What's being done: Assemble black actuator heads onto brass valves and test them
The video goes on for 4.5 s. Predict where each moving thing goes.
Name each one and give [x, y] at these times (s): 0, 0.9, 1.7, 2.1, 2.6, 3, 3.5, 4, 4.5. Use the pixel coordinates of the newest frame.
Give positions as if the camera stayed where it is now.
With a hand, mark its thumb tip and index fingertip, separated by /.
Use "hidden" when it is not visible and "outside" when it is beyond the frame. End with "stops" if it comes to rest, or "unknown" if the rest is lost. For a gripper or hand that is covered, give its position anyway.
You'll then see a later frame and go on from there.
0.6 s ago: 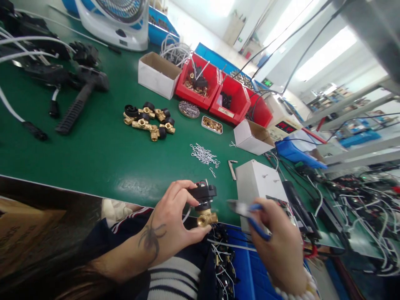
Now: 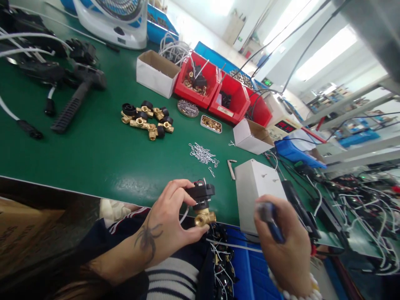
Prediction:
black actuator head on brass valve: [202, 203] [201, 204] [202, 202] [196, 194] [229, 215] [234, 219] [223, 214] [215, 203] [219, 219]
blue-handled cutting pliers: [269, 218] [221, 211] [247, 213] [234, 195] [231, 197] [229, 198] [227, 201] stops
left hand: [199, 219]/[193, 207] [198, 219]/[193, 208] [199, 218]/[194, 206] [195, 211]/[188, 194] [230, 243]/[228, 221] [229, 221]/[231, 226] [235, 214]/[218, 190] [206, 180]/[217, 189] [220, 200]/[218, 190]
right hand: [254, 207]/[248, 203] [242, 211]/[231, 207] [247, 207]/[241, 204] [223, 200]/[228, 193] [240, 218]/[239, 187] [240, 221]/[243, 197] [244, 201]/[237, 189] [262, 171]/[264, 174] [263, 170]/[266, 178]

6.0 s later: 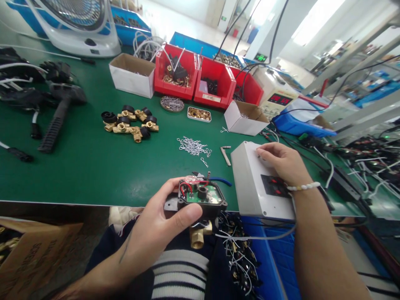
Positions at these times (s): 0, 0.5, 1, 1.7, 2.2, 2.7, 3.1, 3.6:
black actuator head on brass valve: [199, 208] [198, 202] [197, 199] [192, 194] [161, 210] [164, 209] [195, 202] [199, 203]
left hand: [200, 200]/[194, 181] [191, 182]/[197, 178] [186, 178]/[200, 178] [175, 177]/[195, 177] [170, 189]/[193, 192] [175, 186]/[198, 190] [182, 177]/[203, 183] [195, 186]/[197, 179]

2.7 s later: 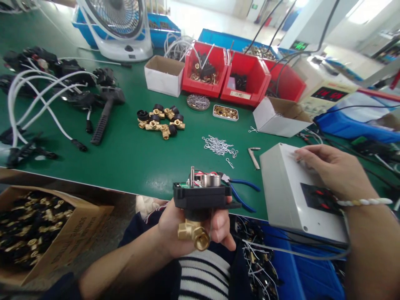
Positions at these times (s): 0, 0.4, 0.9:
black actuator head on brass valve: [199, 208] [224, 205] [230, 207]
left hand: [210, 186]/[234, 194] [212, 178]/[234, 186] [229, 188]/[225, 181]

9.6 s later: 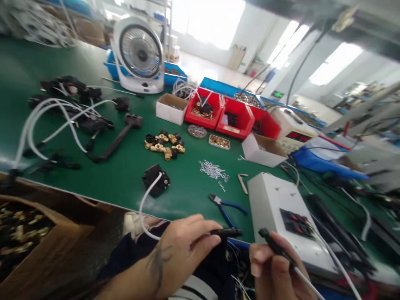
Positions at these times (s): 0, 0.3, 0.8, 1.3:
black actuator head with white cable: [156, 181] [161, 180] [164, 176] [160, 177]
white test lead with black connector: [303, 277] [323, 288] [327, 285] [313, 280]
left hand: [218, 236]/[224, 235] [217, 239]/[227, 235] [215, 244]/[228, 240] [219, 248]/[225, 248]
right hand: [283, 260]/[274, 238] [278, 257]/[265, 248] [271, 256]/[259, 246] [259, 257]/[249, 250]

